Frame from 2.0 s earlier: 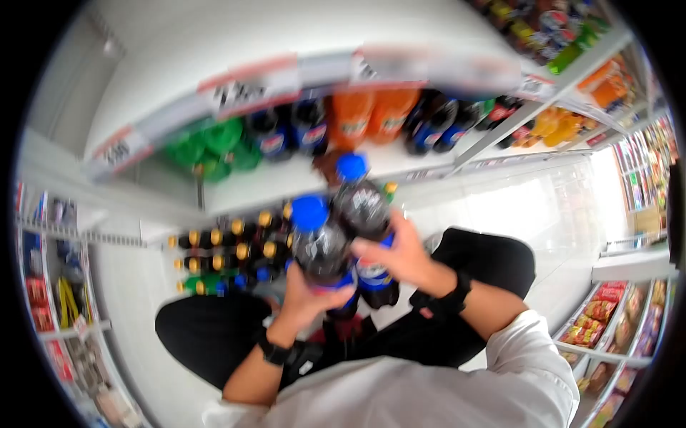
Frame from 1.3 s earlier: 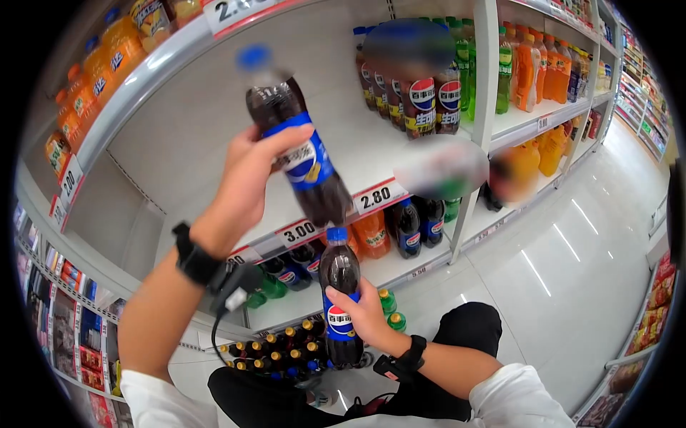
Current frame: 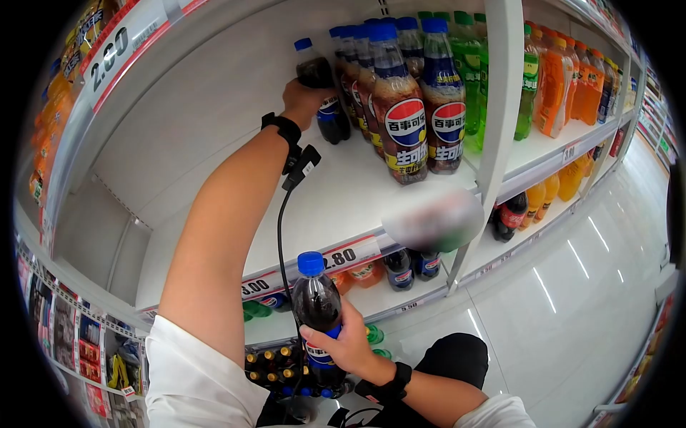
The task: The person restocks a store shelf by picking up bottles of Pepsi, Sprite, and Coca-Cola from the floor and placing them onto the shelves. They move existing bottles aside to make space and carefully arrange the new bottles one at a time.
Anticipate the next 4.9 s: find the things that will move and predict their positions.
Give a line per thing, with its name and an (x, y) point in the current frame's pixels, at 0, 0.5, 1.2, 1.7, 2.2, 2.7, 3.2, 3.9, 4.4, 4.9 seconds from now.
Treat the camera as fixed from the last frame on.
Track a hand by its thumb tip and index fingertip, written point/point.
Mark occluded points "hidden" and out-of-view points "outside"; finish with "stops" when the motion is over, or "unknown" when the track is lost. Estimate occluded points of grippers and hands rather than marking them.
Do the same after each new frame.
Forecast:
Pepsi bottle with blue cap and label: (319, 321) (326, 317) (320, 299) (256, 127) (282, 114) (293, 106) stops
left hand: (336, 87)/(323, 81) (328, 88)/(300, 88) (324, 321)/(313, 258) (251, 94)/(238, 90) (287, 86)/(274, 83) (297, 78)/(286, 75) (299, 78)/(283, 71) (231, 158)/(241, 132) (286, 361)/(289, 358) (283, 358)/(285, 354)
right hand: (302, 326)/(313, 302) (305, 325)/(319, 293) (343, 324)/(341, 275) (383, 293)/(357, 279) (376, 285)/(353, 281) (365, 286)/(343, 284) (350, 294)/(330, 297) (355, 305)/(335, 306) (332, 291)/(330, 299) (337, 359)/(334, 347)

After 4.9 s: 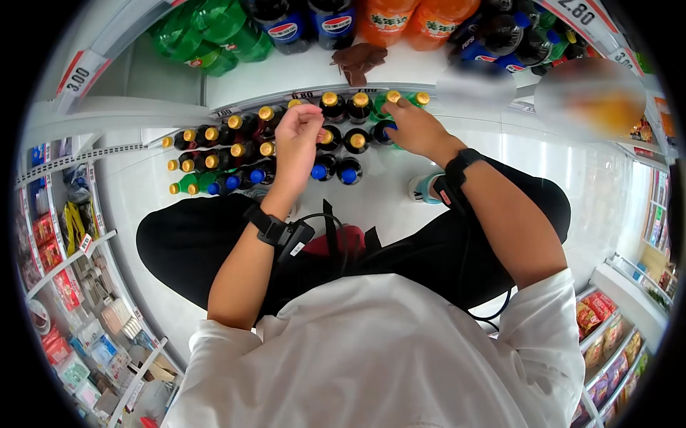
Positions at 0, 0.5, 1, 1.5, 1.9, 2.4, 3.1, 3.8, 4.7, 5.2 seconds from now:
Pepsi bottle with blue cap and label: (385, 132) (384, 136) (387, 156) (283, 145) (276, 156) (283, 208) hidden hidden hidden hidden
Pepsi bottle with blue cap and label: (348, 171) (348, 171) (348, 171) (348, 171) hidden hidden (393, 206) (435, 180) (458, 165) (537, 120)
left hand: (319, 114)/(322, 108) (301, 115)/(304, 109) (360, 173)/(349, 133) (265, 137)/(274, 127) (250, 151)/(265, 138) (198, 211)/(315, 221) unknown
right hand: (389, 128)/(386, 110) (392, 137)/(385, 127) (400, 147)/(402, 128) (332, 158)/(340, 146) (346, 186)/(344, 164) (346, 210)/(334, 194) (413, 209)/(408, 181) (455, 173)/(449, 141) (463, 154)/(456, 118) (571, 84)/(581, 85)

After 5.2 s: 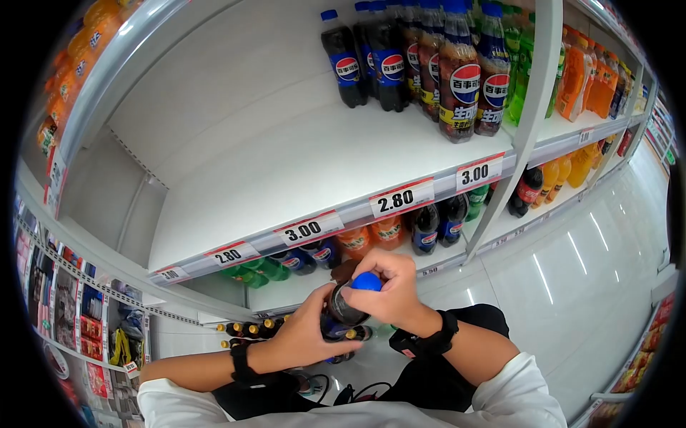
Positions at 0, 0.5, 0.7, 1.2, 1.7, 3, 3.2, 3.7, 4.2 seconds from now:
Pepsi bottle with blue cap and label: (345, 307) (306, 179) (314, 78) (347, 69) (352, 71) (340, 97) stops
left hand: (358, 339)/(337, 284) (330, 157)/(325, 140) (331, 60)/(312, 59) (357, 65)/(328, 49) (358, 68)/(332, 52) (318, 228)/(312, 203) (291, 321)/(289, 314) (315, 347)/(314, 338) (333, 357)/(328, 346)
right hand: (343, 287)/(359, 278) (393, 219)/(374, 238) (395, 218)/(377, 238) (384, 228)/(371, 248) (376, 241)/(367, 255) (344, 257)/(346, 266) (335, 266)/(340, 276) (313, 292)/(320, 301) (304, 309)/(317, 314)

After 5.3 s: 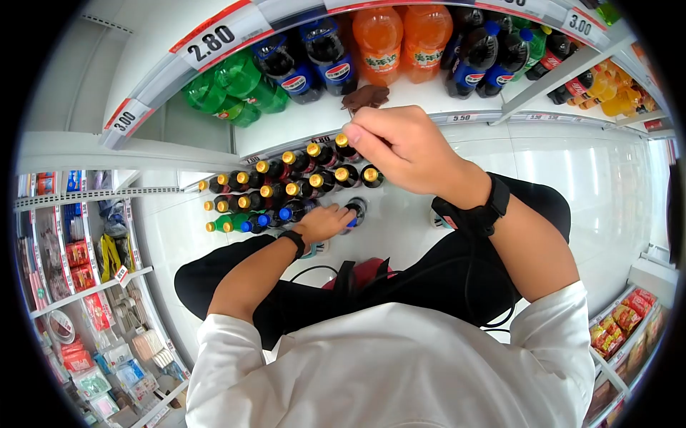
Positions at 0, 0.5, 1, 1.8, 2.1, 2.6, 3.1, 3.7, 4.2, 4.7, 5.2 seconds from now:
Pepsi bottle with blue cap and label: (323, 219) (323, 236) (279, 258) (123, 105) hidden hidden hidden hidden hidden hidden hidden
Pepsi bottle with blue cartoon label: (354, 213) (363, 233) (340, 193) (376, 168) (407, 136) (490, 116) (481, 112) (538, 90) (526, 62) (559, 40) (523, 23)
left hand: (349, 226)/(348, 212) (355, 249)/(354, 224) (275, 225)/(264, 121) unknown
right hand: (350, 130)/(361, 139) (365, 225)/(361, 192) (333, 233)/(316, 175) (370, 154)/(324, 148) (412, 119)/(352, 114) (508, 112)/(419, 69) (480, 102)/(440, 54) (535, 81)/(484, 30) (508, 52)/(471, 17) (524, 28)/outside (532, 7)/outside

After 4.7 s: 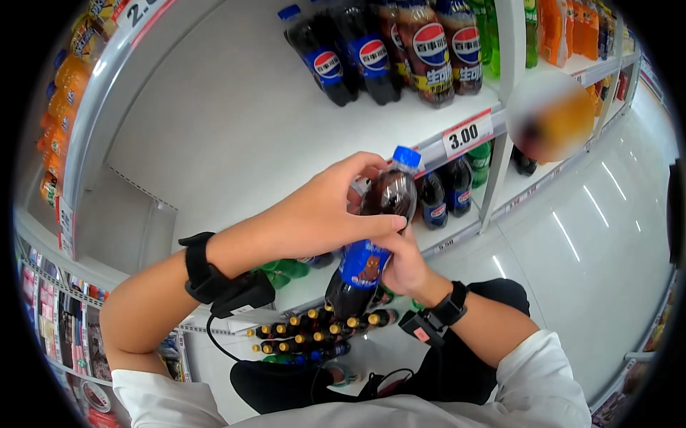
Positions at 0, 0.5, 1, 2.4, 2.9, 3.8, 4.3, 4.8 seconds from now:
Pepsi bottle with blue cartoon label: (372, 238) (350, 238) (306, 207) (328, 64) stops
left hand: (401, 223)/(388, 171) (408, 209)/(382, 180) (335, 158)/(312, 128) (339, 33)/(307, 18) (304, 218)/(296, 175) (275, 320)/(275, 315) (290, 343)/(285, 341) (322, 353)/(314, 346)
right hand: (367, 230)/(358, 203) (365, 212)/(346, 197) (381, 222)/(339, 191) (380, 205)/(363, 197) (377, 215)/(361, 208) (323, 300)/(322, 301) (307, 309)/(306, 310) (306, 319)/(306, 320)

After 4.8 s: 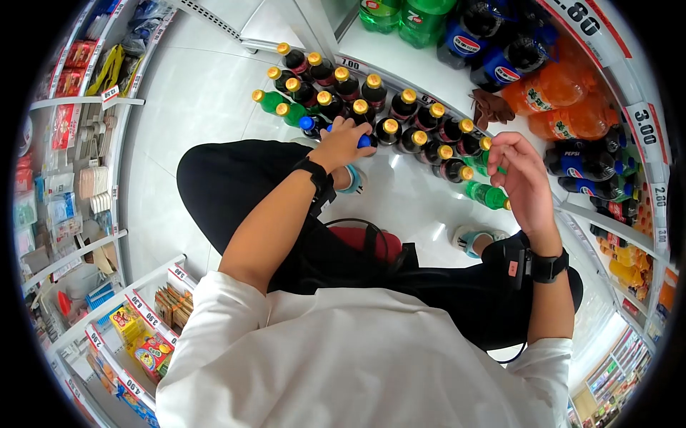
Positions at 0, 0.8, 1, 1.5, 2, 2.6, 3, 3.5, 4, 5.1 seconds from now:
Pepsi bottle with blue cap and label: (367, 142) (374, 153) (381, 162) (424, 195) (449, 196) hidden hidden hidden hidden hidden
Pepsi bottle with blue cap and label: (333, 133) (343, 142) (351, 149) (392, 174) (399, 178) hidden hidden hidden hidden hidden
left hand: (371, 149)/(366, 132) (373, 159)/(368, 146) (382, 166)/(373, 154) (423, 201)/(423, 187) (452, 198)/(434, 178) (481, 188)/(460, 184) (508, 196)/(480, 190) (517, 196)/(485, 196) (511, 176)/(477, 178) (510, 194)/(480, 194)
right hand: (511, 147)/(496, 141) (496, 149)/(484, 144) (478, 157)/(472, 151) (416, 213)/(426, 179) (441, 211)/(451, 190) unknown

